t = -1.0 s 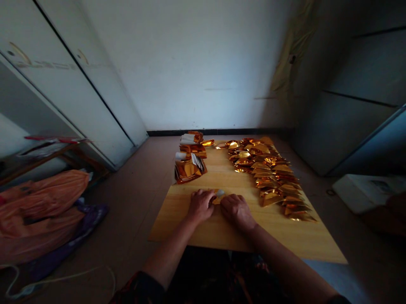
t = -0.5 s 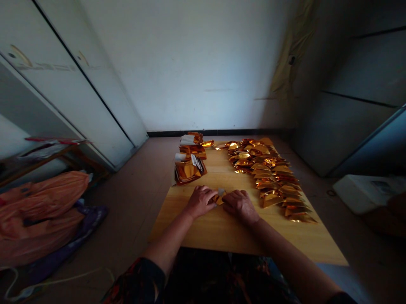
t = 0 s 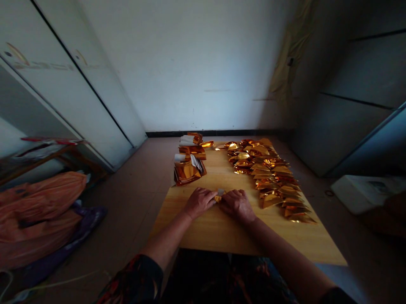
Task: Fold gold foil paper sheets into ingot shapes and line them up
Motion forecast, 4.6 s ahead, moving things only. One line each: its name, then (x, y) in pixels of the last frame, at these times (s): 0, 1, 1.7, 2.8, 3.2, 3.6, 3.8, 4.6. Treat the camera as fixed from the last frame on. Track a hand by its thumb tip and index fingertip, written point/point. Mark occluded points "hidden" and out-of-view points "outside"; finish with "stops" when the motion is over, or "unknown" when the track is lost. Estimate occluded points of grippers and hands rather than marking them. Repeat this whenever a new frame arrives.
left hand: (215, 201)/(218, 194) (211, 195)/(217, 192) (211, 194)/(217, 188) (212, 194)/(218, 193) (216, 193)/(217, 192) (216, 194)/(218, 192) (215, 194)/(218, 192) (212, 193)/(218, 193)
right hand: (222, 203)/(223, 201) (227, 195)/(226, 196) (227, 193)/(227, 193) (227, 193)/(225, 195) (225, 192)/(225, 195) (221, 195)/(225, 193) (225, 195)/(225, 193) (229, 194)/(228, 191)

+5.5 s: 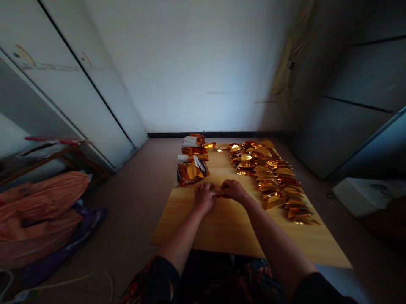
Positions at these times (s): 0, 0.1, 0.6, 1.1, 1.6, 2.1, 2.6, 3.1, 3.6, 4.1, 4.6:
left hand: (215, 195)/(221, 193) (215, 195)/(219, 194) (212, 194)/(211, 193) (212, 195)/(212, 194) (215, 195)/(222, 192) (214, 195)/(223, 191) (213, 196)/(225, 192) (215, 195)/(225, 192) (221, 200)/(224, 192) stops
right hand: (227, 192)/(223, 190) (226, 192)/(221, 192) (218, 195)/(221, 190) (224, 193)/(223, 190) (228, 190)/(227, 188) (233, 192)/(230, 189) (230, 192)/(227, 194) (235, 198)/(234, 204) (231, 197)/(229, 197) (230, 195)/(228, 194) (226, 195)/(223, 192)

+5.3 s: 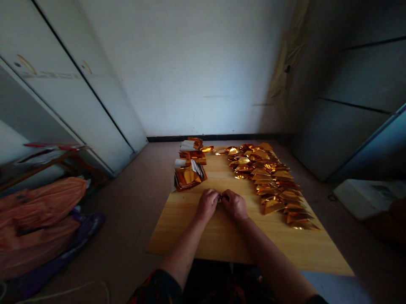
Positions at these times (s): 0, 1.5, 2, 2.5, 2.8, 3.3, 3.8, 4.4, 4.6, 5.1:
gold foil paper ingot: (220, 197) (222, 194) (223, 193) (223, 192) (222, 192) (223, 191) (226, 189) (260, 160) (259, 161) hidden
left hand: (217, 196)/(221, 197) (214, 194)/(217, 190) (215, 194)/(216, 189) (212, 193)/(214, 190) (212, 194)/(214, 188) (212, 195)/(214, 185) (213, 196)/(215, 186) stops
right hand: (225, 198)/(222, 196) (230, 193)/(228, 195) (230, 192)/(229, 194) (229, 196)/(228, 191) (233, 197)/(230, 191) (232, 195)/(229, 192) (237, 190)/(235, 190) (263, 158)/(263, 160) (262, 159)/(262, 161) (254, 169)/(252, 169)

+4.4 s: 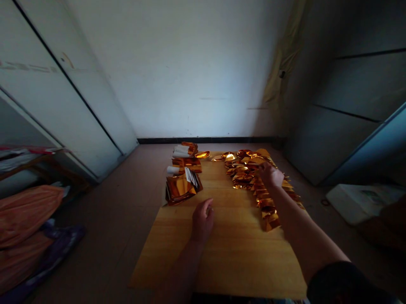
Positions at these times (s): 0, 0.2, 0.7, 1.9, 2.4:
gold foil sheet with white back: hidden hidden hidden (181, 183) (210, 173)
left hand: (210, 210)/(213, 200) (210, 210)/(213, 200) (209, 209)/(213, 201) (186, 180)/(189, 182) (200, 180)/(198, 179)
right hand: (262, 167)/(261, 168) (261, 167)/(261, 169) (254, 179)/(251, 179) (230, 206)/(227, 210) (228, 210)/(224, 211)

